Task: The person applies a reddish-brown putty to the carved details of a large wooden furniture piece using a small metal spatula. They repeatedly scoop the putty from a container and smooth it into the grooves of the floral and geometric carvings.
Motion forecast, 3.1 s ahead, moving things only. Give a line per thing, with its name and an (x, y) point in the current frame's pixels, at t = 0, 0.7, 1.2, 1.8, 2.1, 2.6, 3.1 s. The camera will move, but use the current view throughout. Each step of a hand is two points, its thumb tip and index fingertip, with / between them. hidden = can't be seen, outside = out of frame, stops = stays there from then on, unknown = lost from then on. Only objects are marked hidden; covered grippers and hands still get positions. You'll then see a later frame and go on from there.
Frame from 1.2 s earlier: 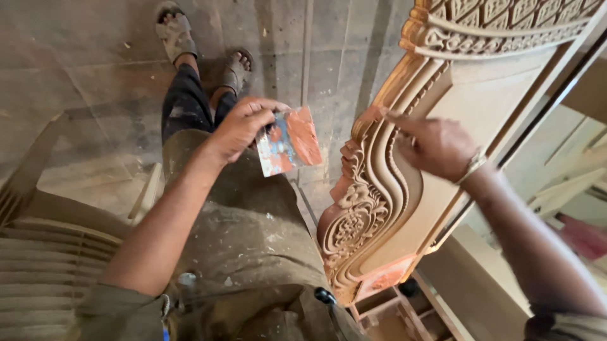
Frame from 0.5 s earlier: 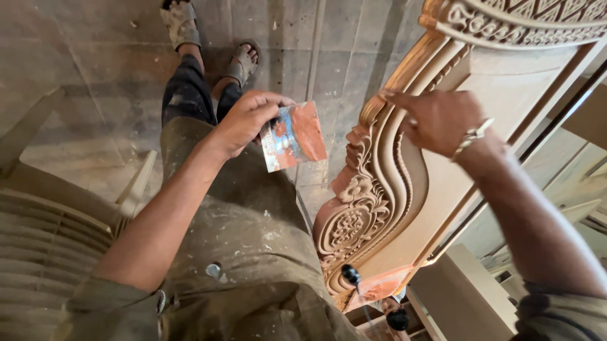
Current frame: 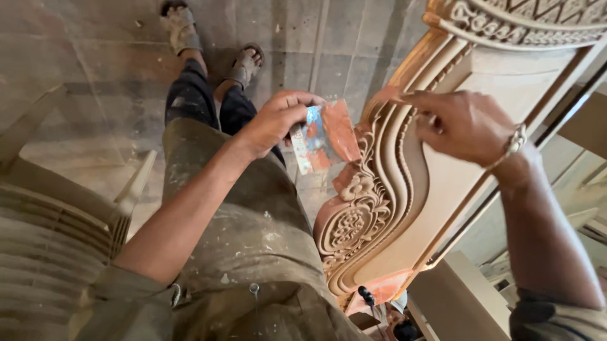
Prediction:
flat metal spatula with reddish putty: (324, 136) (327, 133) (308, 118) (294, 121) (306, 120) (343, 146) (285, 123)
left hand: (310, 114)/(327, 114) (308, 113)/(324, 103) (282, 100)/(298, 91) (272, 101)/(285, 94) (282, 98)/(298, 92) (328, 119)/(345, 114) (265, 101)/(284, 95)
right hand: (420, 126)/(397, 95) (374, 176)/(353, 154) (409, 117)/(388, 100) (382, 135)/(363, 117) (385, 126)/(361, 110) (389, 147)/(365, 106) (369, 134)/(360, 113)

